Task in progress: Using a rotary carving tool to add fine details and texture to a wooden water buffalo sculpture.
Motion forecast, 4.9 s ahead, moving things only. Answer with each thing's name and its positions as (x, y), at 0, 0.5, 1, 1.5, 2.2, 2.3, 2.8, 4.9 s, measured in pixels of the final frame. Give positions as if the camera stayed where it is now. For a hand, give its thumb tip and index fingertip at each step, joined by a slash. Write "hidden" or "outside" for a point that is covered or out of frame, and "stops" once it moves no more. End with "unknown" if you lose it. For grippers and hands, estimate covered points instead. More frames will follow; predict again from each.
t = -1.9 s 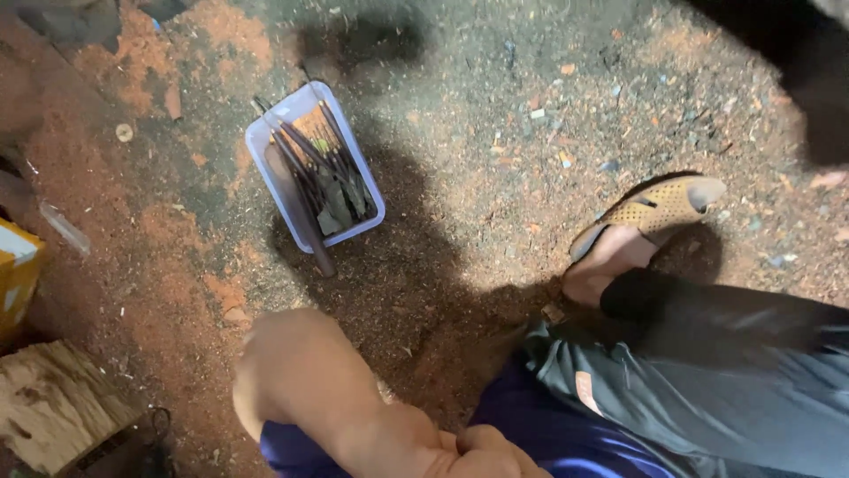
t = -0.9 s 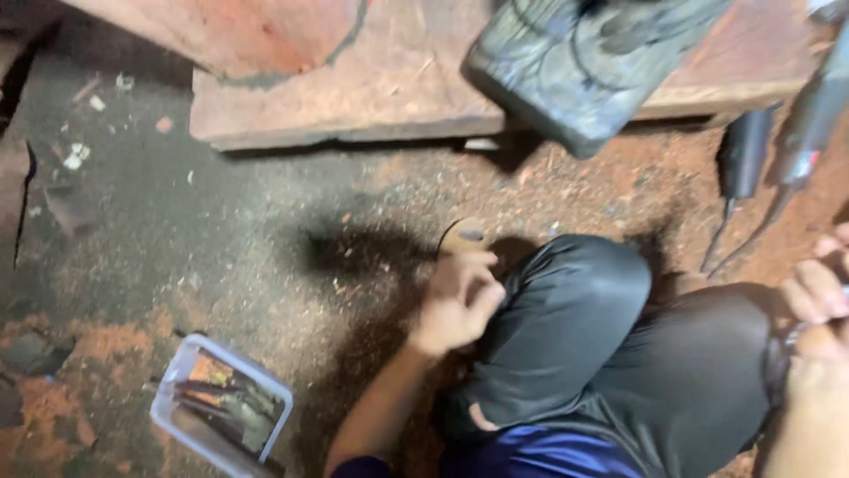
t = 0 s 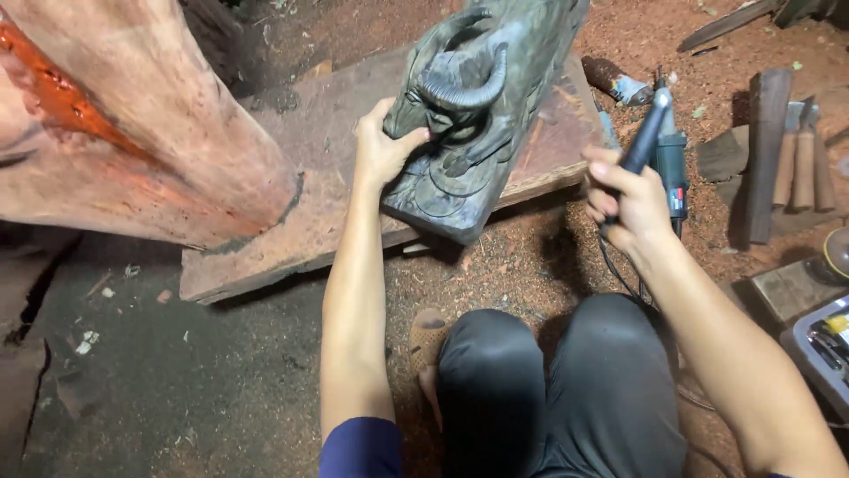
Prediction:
gray-green wooden water buffalo sculpture: (488, 96) (491, 142) (480, 150) (502, 120) (512, 161) stops
black corded rotary carving handpiece: (641, 149) (631, 146) (692, 169) (735, 184) (716, 266) (717, 269) (704, 285) hidden
left hand: (434, 133)/(414, 100) (474, 210)/(429, 185) (410, 283)/(482, 296) (495, 251)/(502, 226) (431, 328)/(438, 319) (434, 309)/(440, 294) (561, 370)/(571, 365) (828, 318)/(837, 329)
right hand: (595, 166)/(590, 155) (590, 154)/(589, 145) (643, 179)/(638, 172) (683, 196)/(677, 182) (700, 299)/(745, 215) (705, 303)/(745, 218) (696, 319)/(711, 227) unknown

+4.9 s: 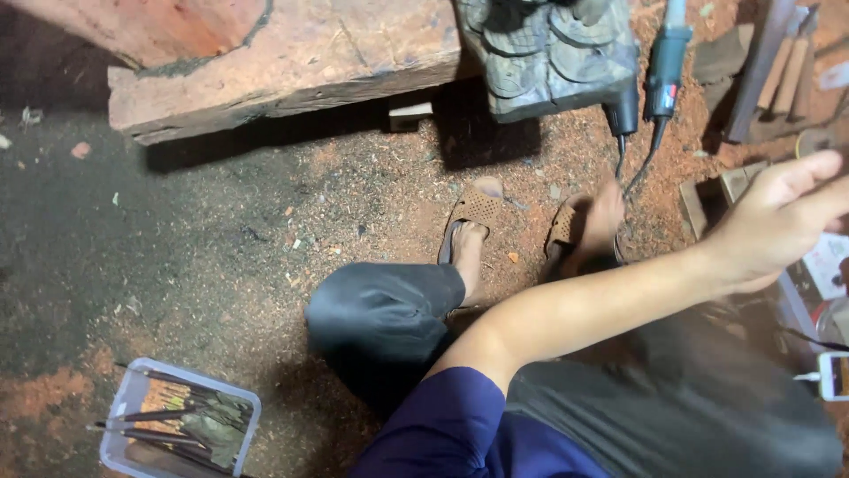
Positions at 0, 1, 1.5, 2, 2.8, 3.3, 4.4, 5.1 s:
black corded rotary carving handpiece: hidden hidden (824, 178) (631, 193) (583, 142) (579, 153) (564, 181) (557, 186)

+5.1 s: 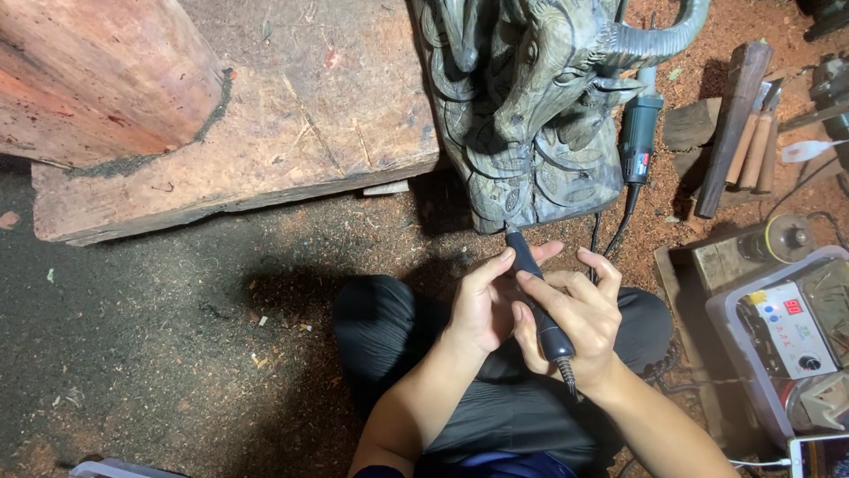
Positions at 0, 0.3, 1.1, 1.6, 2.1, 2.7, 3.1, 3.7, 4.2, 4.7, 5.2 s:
black corded rotary carving handpiece: (539, 295) (538, 314) (547, 274) (574, 260) (589, 254) (590, 252) (586, 250) (576, 246) (569, 256) (558, 271) (562, 270)
left hand: (510, 254)/(544, 250) (491, 260)/(529, 252) (504, 236)/(527, 227) (528, 224)/(543, 217) (540, 214)/(555, 206) (552, 208)/(567, 202) (541, 207)/(555, 202) (536, 199)/(554, 199) (529, 212)/(543, 214) (521, 224)/(532, 225) (526, 225)/(536, 223)
right hand: (516, 303)/(516, 277) (517, 334)/(514, 302) (524, 280)/(512, 247) (556, 266)/(539, 238) (568, 258)/(551, 228) (570, 253)/(554, 225) (568, 252)/(554, 222) (552, 246)/(551, 213) (544, 256)/(542, 225) (535, 276)/(529, 241) (541, 275)/(536, 241)

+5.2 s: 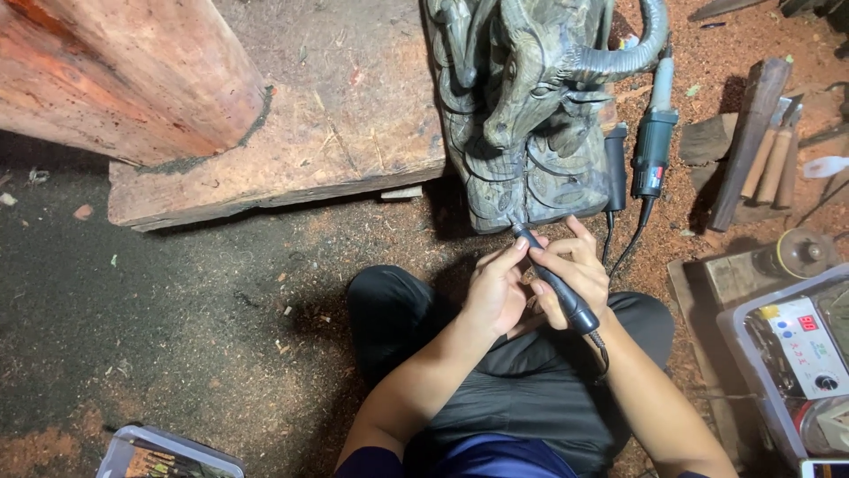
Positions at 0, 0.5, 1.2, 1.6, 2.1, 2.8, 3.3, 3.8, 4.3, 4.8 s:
black corded rotary carving handpiece: (557, 280) (554, 285) (562, 286) (550, 277) (551, 276) (560, 278) (586, 299) (567, 278) (583, 284) (589, 284)
left hand: (526, 236)/(538, 235) (526, 243)/(540, 243) (536, 232)/(561, 236) (525, 225)/(556, 231) (534, 223)/(563, 230) (540, 226)/(567, 233) (558, 244)/(587, 247) (537, 229)/(569, 231) (548, 232)/(578, 235) (552, 234)/(582, 236)
right hand: (533, 283)/(530, 250) (532, 293)/(529, 258) (530, 300)/(548, 257) (523, 278)/(528, 251) (526, 276)/(530, 249) (536, 278)/(538, 251) (561, 304)/(565, 274) (543, 274)/(545, 252) (560, 283)/(558, 259) (564, 283)/(562, 258)

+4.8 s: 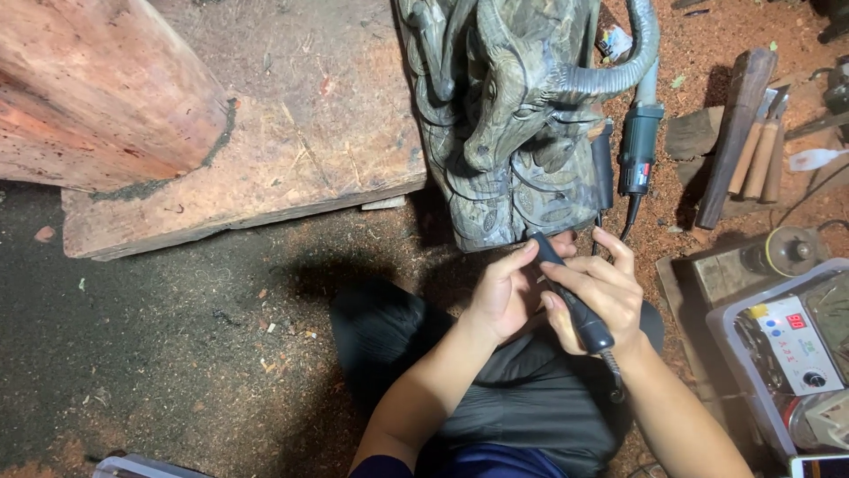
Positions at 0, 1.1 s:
black corded rotary carving handpiece: (570, 292) (599, 294)
left hand: (532, 239)/(562, 239) (557, 251)/(573, 240)
right hand: (544, 294)/(542, 268) (581, 300)/(573, 274)

